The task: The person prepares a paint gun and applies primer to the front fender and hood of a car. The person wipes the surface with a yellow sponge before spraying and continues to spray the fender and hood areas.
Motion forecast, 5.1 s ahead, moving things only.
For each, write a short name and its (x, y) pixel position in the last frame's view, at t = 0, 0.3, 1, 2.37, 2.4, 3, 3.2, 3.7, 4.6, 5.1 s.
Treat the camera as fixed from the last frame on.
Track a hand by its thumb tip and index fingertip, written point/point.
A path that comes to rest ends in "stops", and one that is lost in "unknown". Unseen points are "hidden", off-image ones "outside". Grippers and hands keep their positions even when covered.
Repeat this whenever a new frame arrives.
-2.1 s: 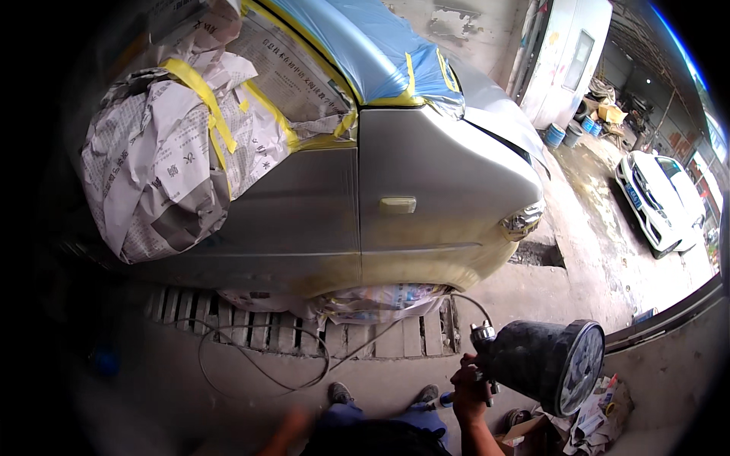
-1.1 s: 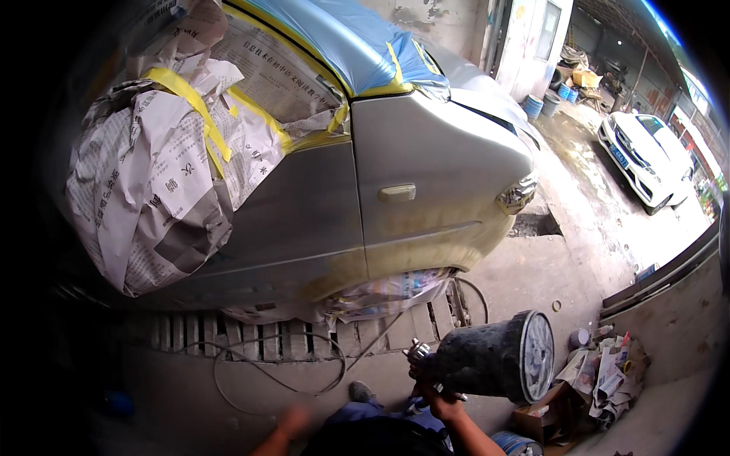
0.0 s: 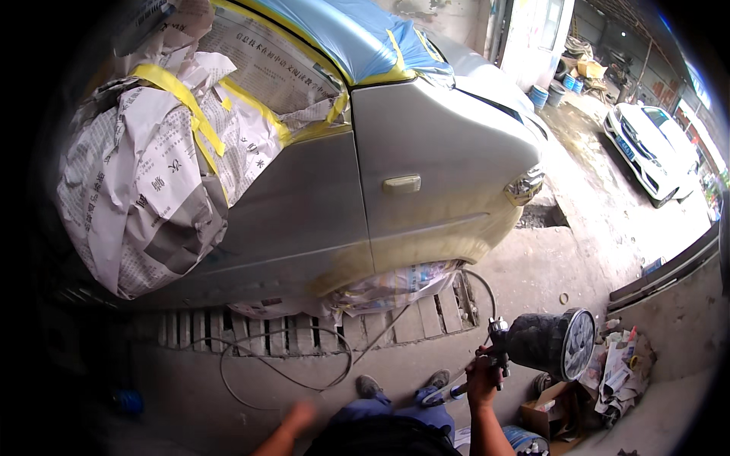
paint spray gun with black cup: (536, 344) (478, 362) (591, 320) (529, 313) (556, 311) (519, 334) (466, 352) (591, 318) (592, 289) (560, 326)
left hand: (313, 406)/(313, 409) (314, 407)/(311, 407) (324, 404)/(323, 407) (357, 427)/(352, 430) (357, 427)/(352, 430) (355, 440)/(351, 442) (354, 440)/(350, 442) (352, 437)/(348, 439) (367, 440)/(360, 442) outside
right hand: (475, 360)/(478, 351) (424, 380)/(423, 374) (541, 330)/(539, 327) (497, 340)/(496, 334) (509, 333)/(507, 328) (485, 344)/(483, 338) (448, 369)/(447, 363) (547, 330)/(549, 324) (557, 304)/(552, 306) (525, 333)/(523, 334)

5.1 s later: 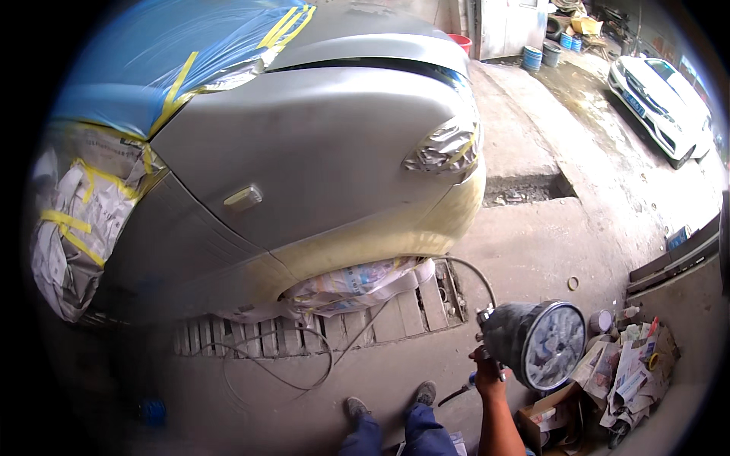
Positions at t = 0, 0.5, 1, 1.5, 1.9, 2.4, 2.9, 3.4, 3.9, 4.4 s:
paint spray gun with black cup: (529, 344) (412, 393) (445, 387) (370, 401) (421, 405) (379, 401) (362, 405) (373, 425) (284, 392) (330, 410)
left hand: outside outside outside outside outside/(308, 447) (320, 450)/(301, 441) (318, 453)/(301, 444) (320, 455)/(304, 448) outside/(308, 454) outside/(310, 453)
right hand: (477, 353)/(476, 353) (392, 393)/(390, 389) (387, 378)/(388, 375) (337, 396)/(337, 396) (366, 389)/(375, 379) (329, 395)/(333, 387) (319, 397)/(323, 393) (340, 396)/(342, 389) (287, 388)/(287, 377) (314, 395)/(321, 384)

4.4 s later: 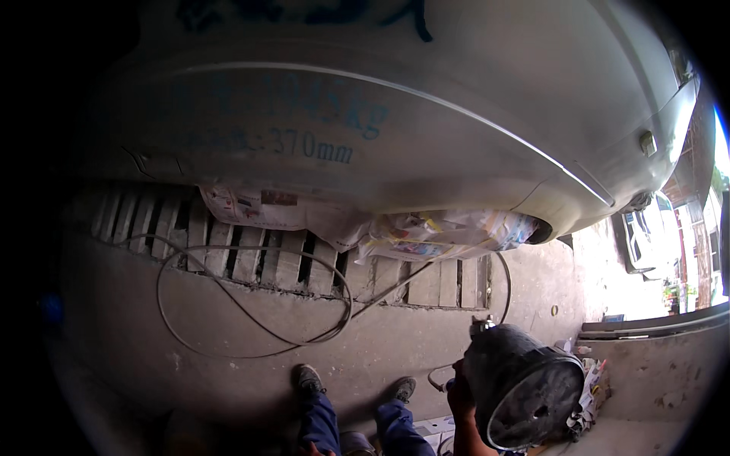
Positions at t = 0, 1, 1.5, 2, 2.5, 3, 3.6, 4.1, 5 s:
paint spray gun with black cup: (519, 383) (444, 359) (327, 292) (403, 363) (492, 392) (467, 312) (549, 321) (494, 296) (531, 372)
right hand: (459, 369)/(477, 352) (430, 360)/(447, 347) (361, 326)/(366, 307) (394, 369)/(403, 351) (451, 365)/(457, 353) (432, 339)/(433, 334) (507, 315)/(501, 306) (457, 322)/(458, 313) (490, 357)/(486, 352)

